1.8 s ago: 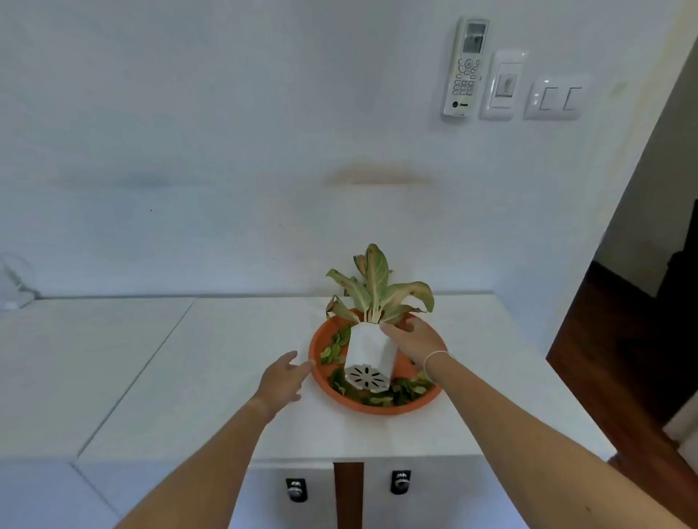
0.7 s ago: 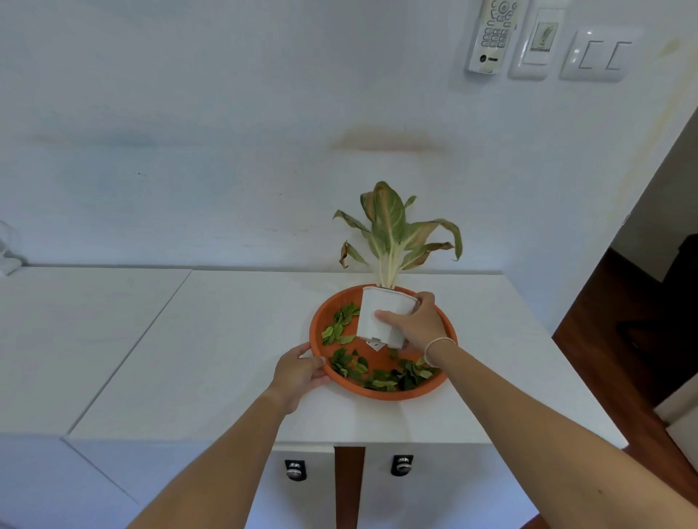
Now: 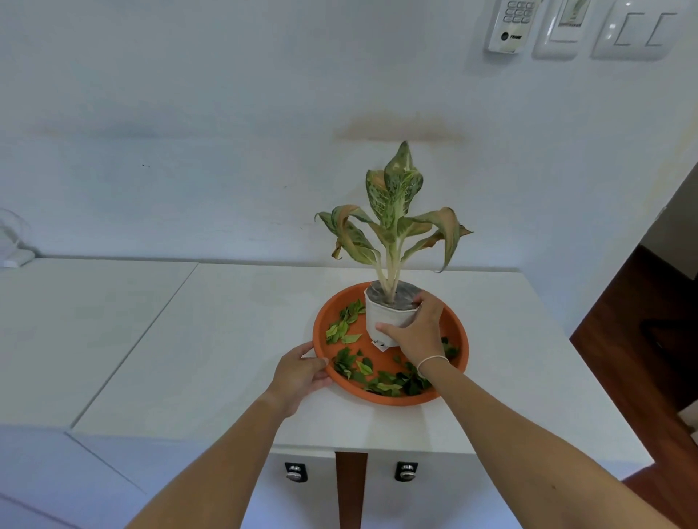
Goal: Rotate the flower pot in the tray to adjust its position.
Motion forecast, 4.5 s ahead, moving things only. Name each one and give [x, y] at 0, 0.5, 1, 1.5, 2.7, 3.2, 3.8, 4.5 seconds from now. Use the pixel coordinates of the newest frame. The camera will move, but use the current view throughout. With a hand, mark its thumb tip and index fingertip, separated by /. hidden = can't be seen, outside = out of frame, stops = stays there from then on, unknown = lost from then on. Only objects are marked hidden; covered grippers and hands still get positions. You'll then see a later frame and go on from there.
left hand: [329, 362]/[323, 344] [328, 362]/[323, 344] [327, 364]/[322, 347] [328, 365]/[322, 347] [372, 343]/[348, 309] [402, 335]/[369, 294] [407, 338]/[386, 293] [401, 332]/[382, 294]
right hand: [378, 326]/[409, 297] [375, 336]/[414, 290] [379, 342]/[416, 294] [388, 347]/[423, 295] [425, 345]/[417, 337] [423, 340]/[418, 335] [421, 333]/[414, 337] [428, 328]/[426, 337]

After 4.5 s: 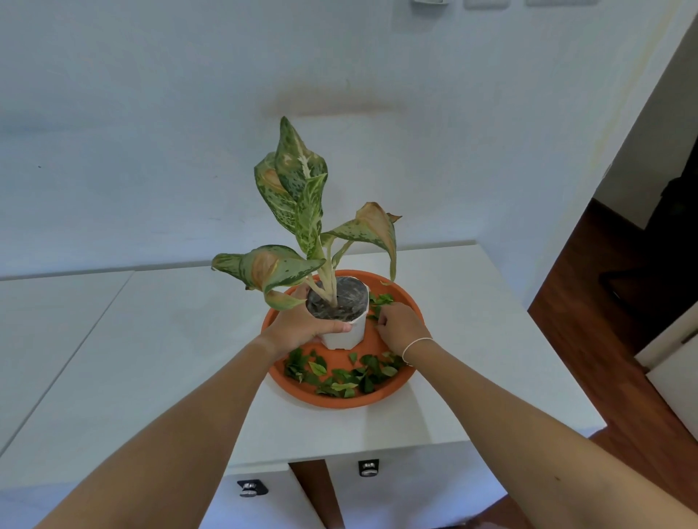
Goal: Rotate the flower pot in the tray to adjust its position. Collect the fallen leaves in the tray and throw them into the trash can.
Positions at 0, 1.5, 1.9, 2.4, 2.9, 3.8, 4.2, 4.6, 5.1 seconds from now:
bunch of fallen green leaves: [316, 374] [328, 370] [334, 371] [329, 366] [318, 358] [309, 362] [306, 363] hidden hidden
bunch of fallen green leaves: [371, 371] [366, 360] [365, 362] [375, 352] [389, 339] [400, 335] [401, 339] [402, 360] [399, 354]
left hand: [350, 326]/[329, 286] [349, 390]/[334, 372] [338, 385]/[348, 368] [319, 366]/[335, 368] [318, 347]/[325, 348] [309, 332]/[310, 342] [301, 330]/[313, 344] [306, 331]/[322, 347] [337, 372]/[331, 373]
right hand: [382, 315]/[381, 326] [343, 379]/[356, 343] [361, 376]/[350, 355] [375, 361]/[373, 371] [393, 348]/[379, 336] [396, 325]/[396, 327] [401, 338]/[407, 336] [393, 320]/[387, 335] [362, 351]/[377, 348]

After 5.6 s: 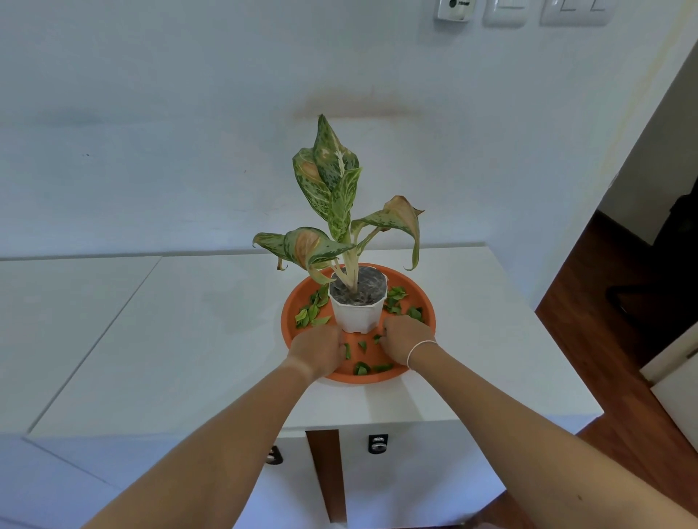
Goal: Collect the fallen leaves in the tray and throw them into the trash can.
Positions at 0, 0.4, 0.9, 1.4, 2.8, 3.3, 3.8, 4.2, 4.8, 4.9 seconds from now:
bunch of fallen green leaves: [407, 336] [405, 331] [406, 344] hidden [378, 352] [415, 335] [424, 335] hidden hidden hidden
left hand: [343, 339]/[338, 350] [321, 322]/[324, 331] [312, 336]/[319, 340] [338, 358]/[325, 364] [316, 343]/[318, 357] [320, 343]/[322, 352] [339, 330]/[347, 335] [365, 347]/[366, 337] [363, 341]/[357, 349] [362, 337]/[359, 351]
right hand: [384, 324]/[382, 335] [398, 324]/[401, 328] [396, 338]/[396, 340] [358, 342]/[371, 338] [368, 347]/[378, 354] [398, 323]/[410, 327] [412, 319]/[427, 332] [421, 343]/[423, 354] [396, 329]/[397, 318] [399, 329]/[399, 323]

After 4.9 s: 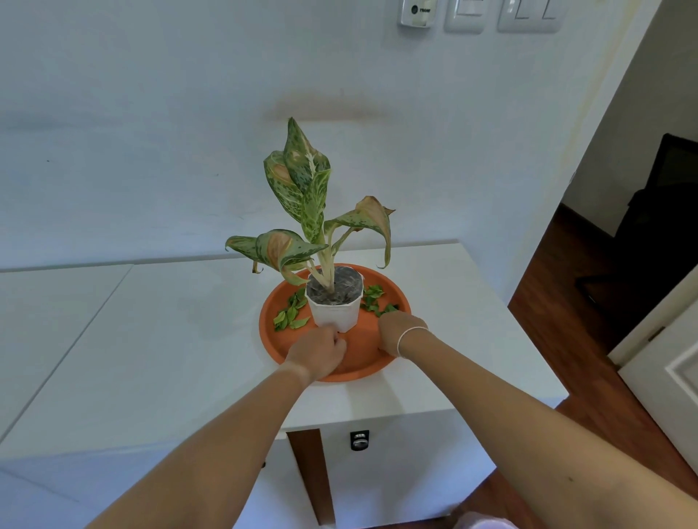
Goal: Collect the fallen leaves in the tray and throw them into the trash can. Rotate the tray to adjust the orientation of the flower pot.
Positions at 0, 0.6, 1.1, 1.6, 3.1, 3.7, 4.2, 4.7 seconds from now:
bunch of fallen green leaves: hidden hidden [560, 431] [583, 528] outside outside hidden hidden
bunch of fallen green leaves: hidden [452, 381] [637, 502] outside outside outside hidden hidden
left hand: [340, 335]/[337, 350] [369, 327]/[370, 337] [568, 408]/[576, 421] [595, 505]/[610, 515] outside [633, 391]/[629, 382] [464, 348]/[457, 325] [314, 361]/[316, 337]
right hand: [375, 326]/[376, 320] [422, 341]/[436, 346] [618, 434]/[628, 450] outside outside [671, 415]/[665, 406] [498, 333]/[501, 311] [377, 341]/[388, 317]

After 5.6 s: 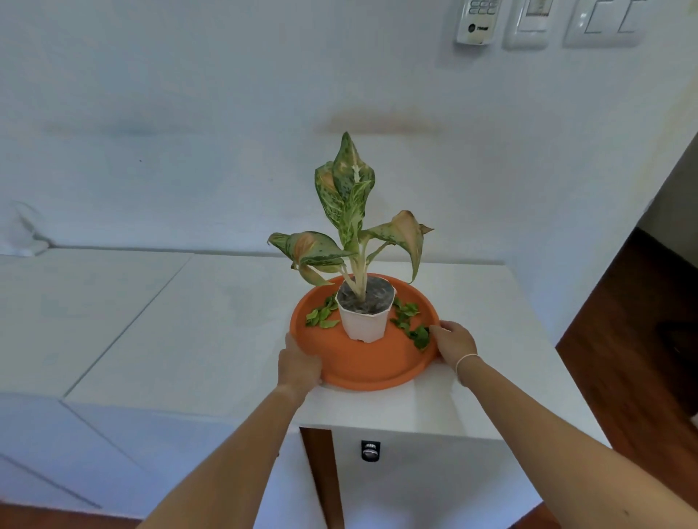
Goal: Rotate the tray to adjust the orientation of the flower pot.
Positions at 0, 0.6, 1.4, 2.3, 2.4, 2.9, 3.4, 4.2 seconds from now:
round orange tray: [365, 333] [369, 324] [369, 332] [364, 318] stops
bunch of fallen green leaves: [411, 324] [411, 324] [411, 324] [411, 324] [411, 324] [411, 324] [411, 324] [335, 333]
bunch of fallen green leaves: [323, 314] [323, 314] [323, 314] [323, 314] [323, 314] [323, 314] [323, 314] [404, 335]
left hand: [314, 344]/[304, 332] [309, 335]/[299, 314] [294, 333]/[303, 320] [306, 342]/[312, 323] [297, 339]/[310, 328] [312, 334]/[321, 325] [310, 331]/[319, 325] [345, 350]/[330, 302]
right hand: [432, 328]/[430, 326] [425, 351]/[420, 354] [428, 346]/[424, 346] [412, 352]/[407, 354] [418, 351]/[414, 353] [416, 357]/[413, 352] [412, 359]/[410, 356] [395, 351]/[414, 302]

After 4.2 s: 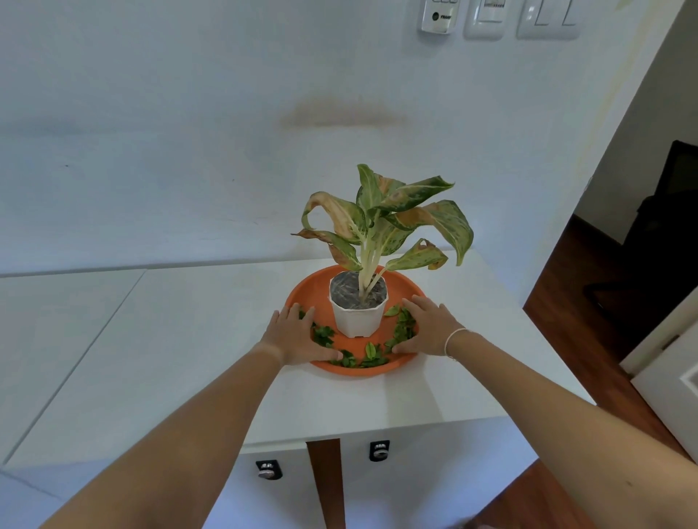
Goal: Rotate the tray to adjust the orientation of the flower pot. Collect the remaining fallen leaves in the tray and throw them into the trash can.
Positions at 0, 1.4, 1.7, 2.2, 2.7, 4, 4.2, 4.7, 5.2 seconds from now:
bunch of fallen green leaves: [324, 336] [344, 354] [343, 352] [347, 351] hidden [301, 367] [315, 365] [349, 358] [339, 361]
bunch of fallen green leaves: [400, 328] [383, 347] [376, 350] [376, 350] [385, 336] [408, 352] hidden hidden hidden
left hand: [341, 353]/[315, 305] [326, 343]/[346, 342] [351, 354]/[346, 361] [341, 358]/[354, 355] [329, 349]/[345, 358] [321, 314]/[312, 336] [339, 336]/[342, 344] [360, 361]/[346, 377] [355, 365]/[336, 375]
right hand: [391, 346]/[401, 295] [401, 333]/[393, 325] [366, 348]/[385, 337] [384, 348]/[382, 349] [390, 338]/[385, 343] [392, 332]/[400, 339] [383, 340]/[384, 356] [373, 357]/[377, 356] [379, 347]/[379, 348]

